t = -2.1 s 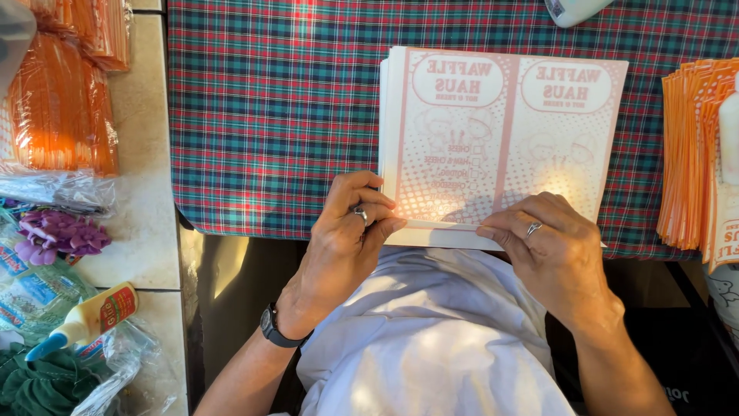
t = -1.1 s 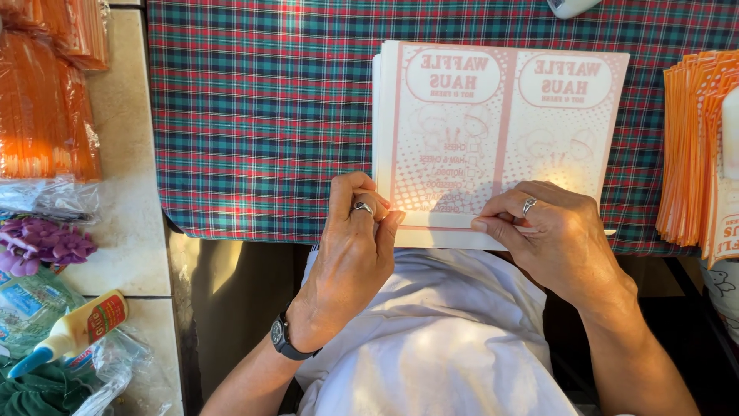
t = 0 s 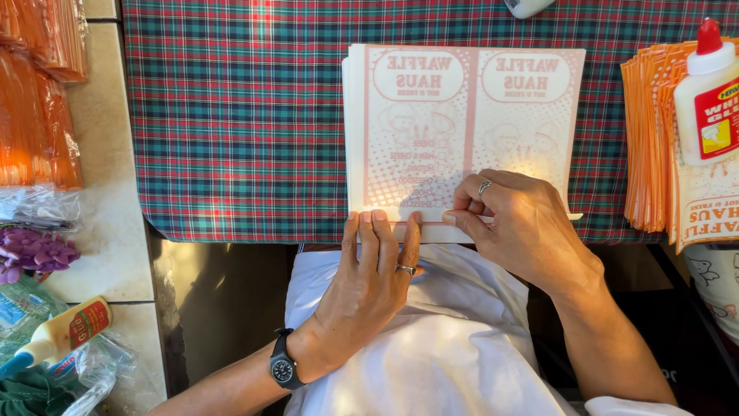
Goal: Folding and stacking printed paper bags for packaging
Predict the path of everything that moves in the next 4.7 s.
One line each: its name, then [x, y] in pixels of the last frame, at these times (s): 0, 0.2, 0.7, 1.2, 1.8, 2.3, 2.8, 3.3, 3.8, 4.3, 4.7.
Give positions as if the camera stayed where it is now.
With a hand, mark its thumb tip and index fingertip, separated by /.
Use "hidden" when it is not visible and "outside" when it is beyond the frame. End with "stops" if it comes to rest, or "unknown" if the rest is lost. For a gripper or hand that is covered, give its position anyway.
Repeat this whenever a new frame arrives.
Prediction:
small round yellow lid: hidden hidden hidden hidden outside outside outside outside outside [671, 229] [535, 249]
left hand: [421, 263]/[415, 220] [428, 286]/[430, 222] [425, 291]/[454, 223] [426, 291]/[466, 219] [423, 276]/[466, 220] [418, 267]/[466, 223] [419, 267]/[469, 223] [420, 271]/[471, 221] [403, 251]/[462, 222] [398, 247]/[460, 223] [404, 241]/[458, 218]
right hand: [457, 214]/[464, 210] [468, 217]/[483, 211] [476, 215]/[491, 211] [501, 214]/[515, 212] [514, 218]/[523, 217] [518, 216]/[541, 206] [557, 214]/[567, 209] outside unknown

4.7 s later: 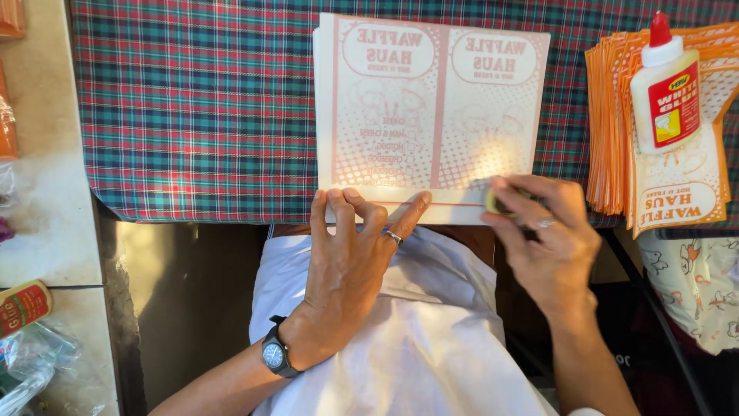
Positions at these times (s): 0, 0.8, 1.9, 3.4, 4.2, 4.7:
printed Waffle Haus paper sheet: [439, 116] [434, 119] [434, 126] [430, 128] [433, 128] [442, 135]
small round yellow lid: [498, 201] [450, 211] [356, 201] [264, 188] [256, 174] [252, 166]
left hand: [374, 219]/[427, 193] [382, 227]/[386, 191] [398, 242]/[372, 187] [292, 194]/[277, 191] [375, 215]/[367, 205] [276, 183]/[278, 186]
right hand: [482, 208]/[493, 189] [449, 219]/[460, 191] [355, 206]/[373, 148] [408, 214]/[406, 208] stops

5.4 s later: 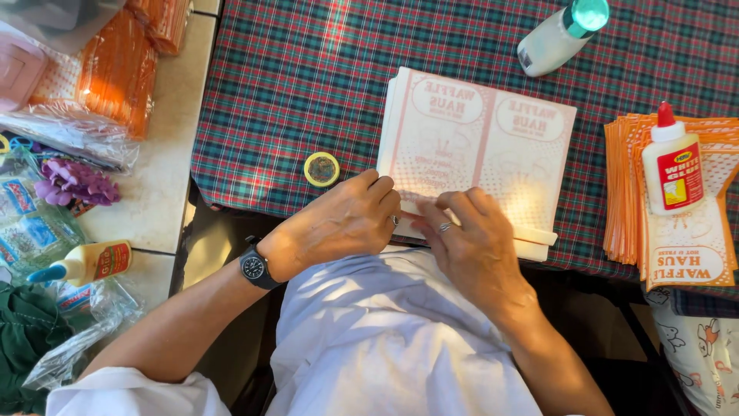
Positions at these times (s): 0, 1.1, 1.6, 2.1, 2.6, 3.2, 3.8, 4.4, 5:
printed Waffle Haus paper sheet: [482, 159] [471, 142] [486, 136] [480, 136] [475, 136] [471, 137] [475, 137] [475, 137] [482, 138]
left hand: [379, 207]/[375, 217] [443, 228]/[449, 215] [470, 222]/[474, 215] [487, 234]/[477, 228] [525, 226]/[506, 221] [519, 215]/[499, 222] [520, 215]/[505, 212] [519, 220]/[510, 209] [449, 215]/[439, 208]
right hand: [421, 215]/[424, 207] [523, 195]/[520, 202] [544, 227]/[542, 227] [529, 228]/[532, 229] [532, 237]/[541, 228] [535, 220]/[540, 230] [527, 221]/[542, 231] [549, 246]/[535, 239] [485, 256]/[492, 225]

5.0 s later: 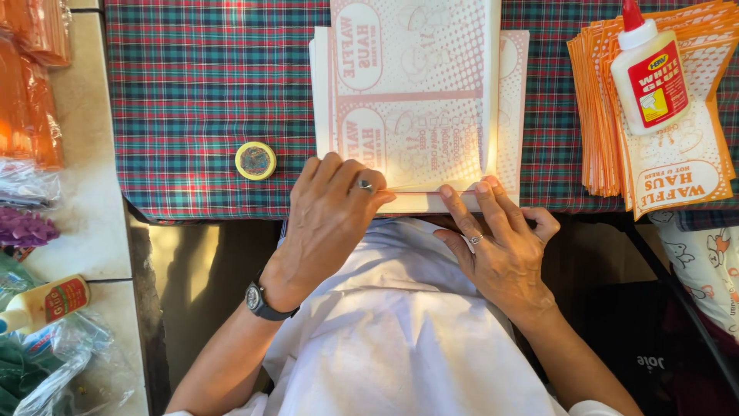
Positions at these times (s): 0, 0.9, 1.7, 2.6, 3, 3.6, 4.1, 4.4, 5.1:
small round yellow lid: [255, 161] [255, 161] [255, 161] [253, 159] [284, 169] [326, 183] hidden hidden hidden
left hand: [393, 190]/[379, 185] [358, 177]/[357, 183] [360, 194]/[370, 196] [288, 169]/[277, 147] [406, 213]/[396, 190] [337, 197]/[330, 181] [362, 206]/[362, 187] [452, 217]/[450, 193] [397, 209]/[395, 186]
right hand: [442, 226]/[442, 192] [436, 218]/[438, 187] [450, 216]/[441, 186] [444, 216]/[425, 196] [441, 217]/[426, 197] [464, 214]/[435, 191] [515, 222]/[478, 188] [510, 217]/[480, 190] [522, 220]/[479, 185]

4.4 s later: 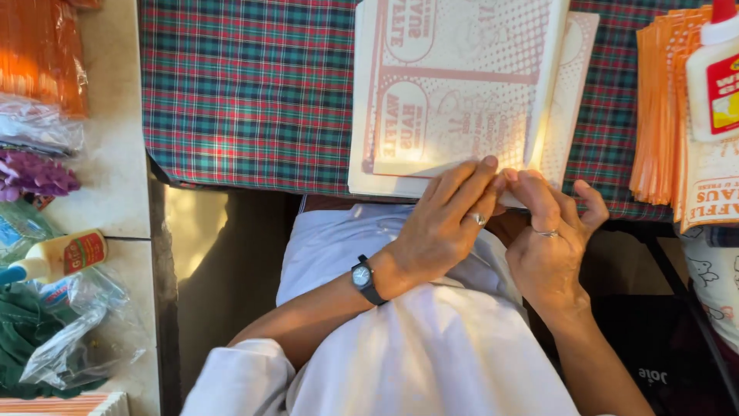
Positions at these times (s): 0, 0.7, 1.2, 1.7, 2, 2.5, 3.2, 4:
printed Waffle Haus paper sheet: [462, 74] [464, 73] [464, 75] [459, 74] [460, 70] [465, 68] [463, 76] [462, 99]
small round yellow lid: hidden hidden hidden hidden [327, 137] [497, 183] [520, 189] [553, 170]
left hand: [489, 207]/[492, 182] [430, 194]/[434, 169] [443, 194]/[451, 166] [499, 194]/[501, 167] [352, 153]/[342, 126] [474, 211]/[464, 171] [468, 204]/[461, 168] [478, 224]/[480, 208]
right hand: [551, 214]/[525, 181] [563, 218]/[523, 176] [561, 222]/[523, 181] [547, 213]/[519, 170] [554, 215]/[517, 176] [466, 211]/[486, 175] [502, 186]/[519, 177] [527, 167]/[551, 146]

